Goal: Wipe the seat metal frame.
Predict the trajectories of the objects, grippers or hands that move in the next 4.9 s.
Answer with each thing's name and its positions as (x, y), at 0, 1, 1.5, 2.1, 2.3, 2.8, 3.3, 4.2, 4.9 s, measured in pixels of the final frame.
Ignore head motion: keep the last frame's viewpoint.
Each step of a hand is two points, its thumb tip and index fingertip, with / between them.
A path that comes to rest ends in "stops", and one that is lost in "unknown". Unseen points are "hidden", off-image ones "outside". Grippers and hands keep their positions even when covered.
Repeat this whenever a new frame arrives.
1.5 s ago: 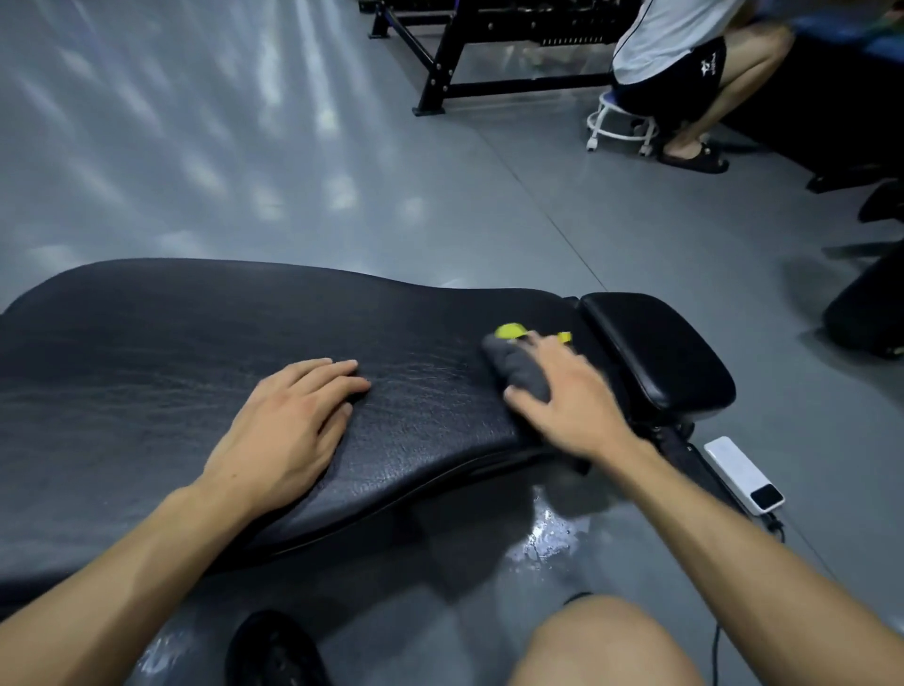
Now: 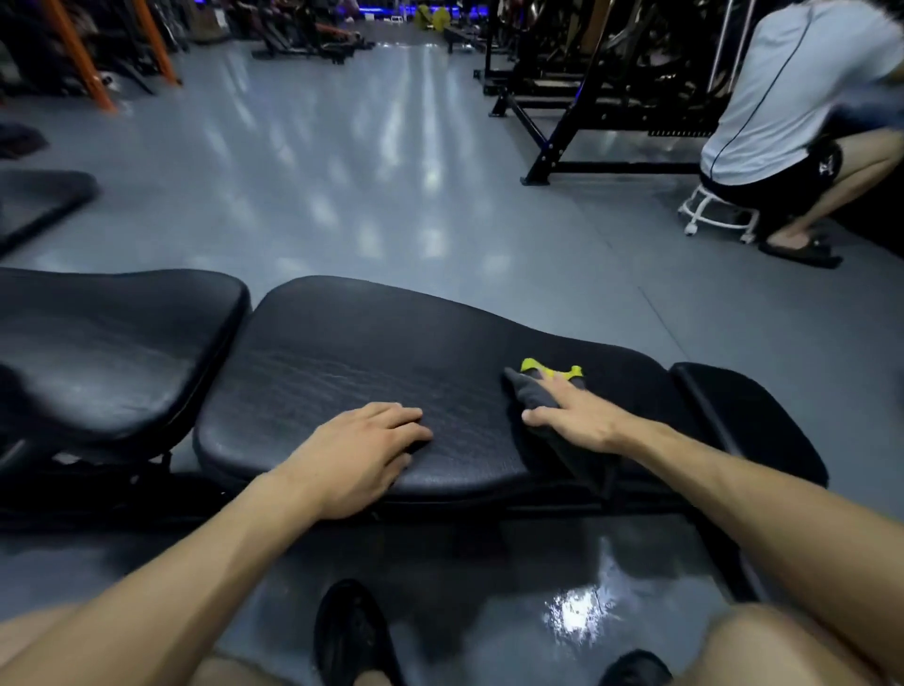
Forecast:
dark grey and yellow towel: (548, 407) (505, 363) (249, 356) (198, 423) (260, 370) (146, 406) (109, 309) outside outside
left hand: (411, 450)/(432, 424) (197, 373)/(241, 363) (142, 341)/(186, 317) (67, 373)/(126, 342) (0, 397)/(70, 363) outside outside outside outside
right hand: (526, 414)/(524, 363) (490, 346)/(504, 342) (236, 380)/(213, 335) (200, 447)/(174, 398) (216, 355)/(219, 340) (79, 439)/(104, 377) (50, 323)/(72, 303) outside outside

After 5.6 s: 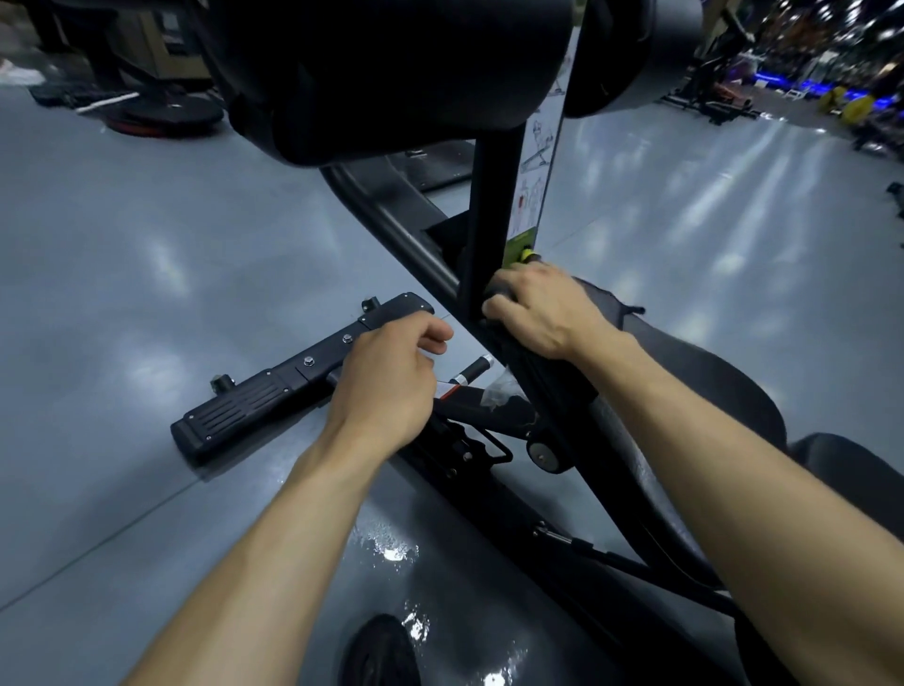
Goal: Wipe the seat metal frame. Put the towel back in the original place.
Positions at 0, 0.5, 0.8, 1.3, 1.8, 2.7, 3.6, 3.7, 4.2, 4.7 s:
dark grey and yellow towel: (558, 294) (587, 309) (692, 371) (755, 509) outside outside outside (742, 660) (726, 297) hidden
left hand: (401, 355)/(449, 336) (456, 352)/(504, 341) (510, 375)/(564, 369) (670, 480)/(706, 488) outside outside outside/(876, 546) (865, 498)/(828, 511) (752, 229)/(733, 223) unknown
right hand: (487, 300)/(500, 308) (559, 268)/(563, 273) (690, 322)/(684, 346) (700, 559)/(761, 447) outside outside outside/(892, 564) (870, 577)/(826, 495) (742, 207)/(758, 233) unknown

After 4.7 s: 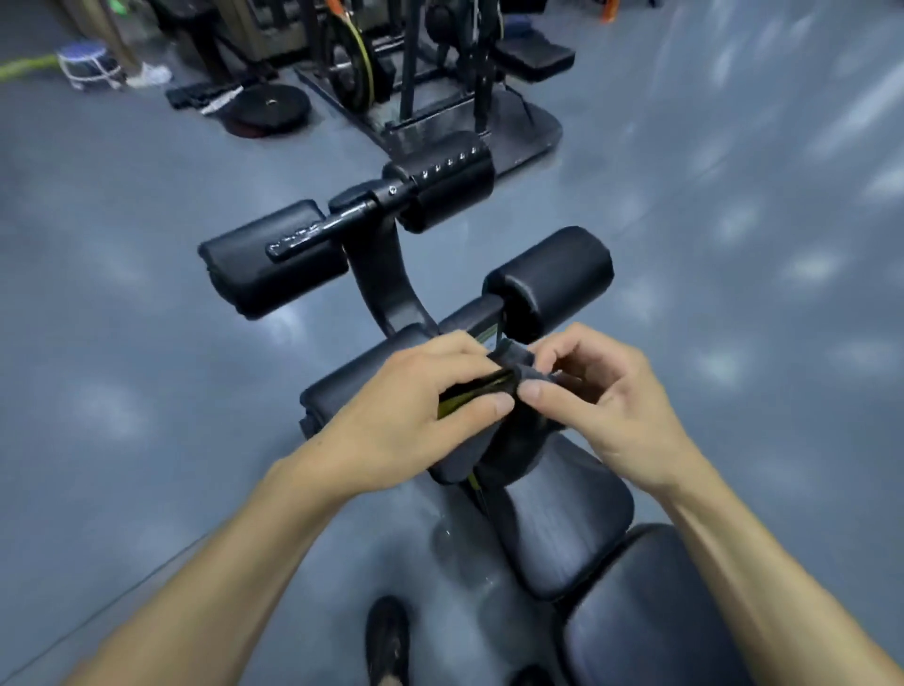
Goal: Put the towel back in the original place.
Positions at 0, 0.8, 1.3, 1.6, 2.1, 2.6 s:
dark grey and yellow towel: (494, 424) (572, 355) (378, 251) (294, 171) (292, 208) (317, 228)
left hand: (508, 396)/(509, 397) (528, 316)/(482, 289) (320, 230)/(309, 223) (265, 192)/(255, 171) (246, 164)/(235, 143) (316, 223)/(321, 223)
right hand: (522, 386)/(542, 381) (691, 221)/(717, 141) (444, 137)/(426, 85) (369, 163)/(348, 112) (324, 137)/(323, 116) (320, 196)/(320, 203)

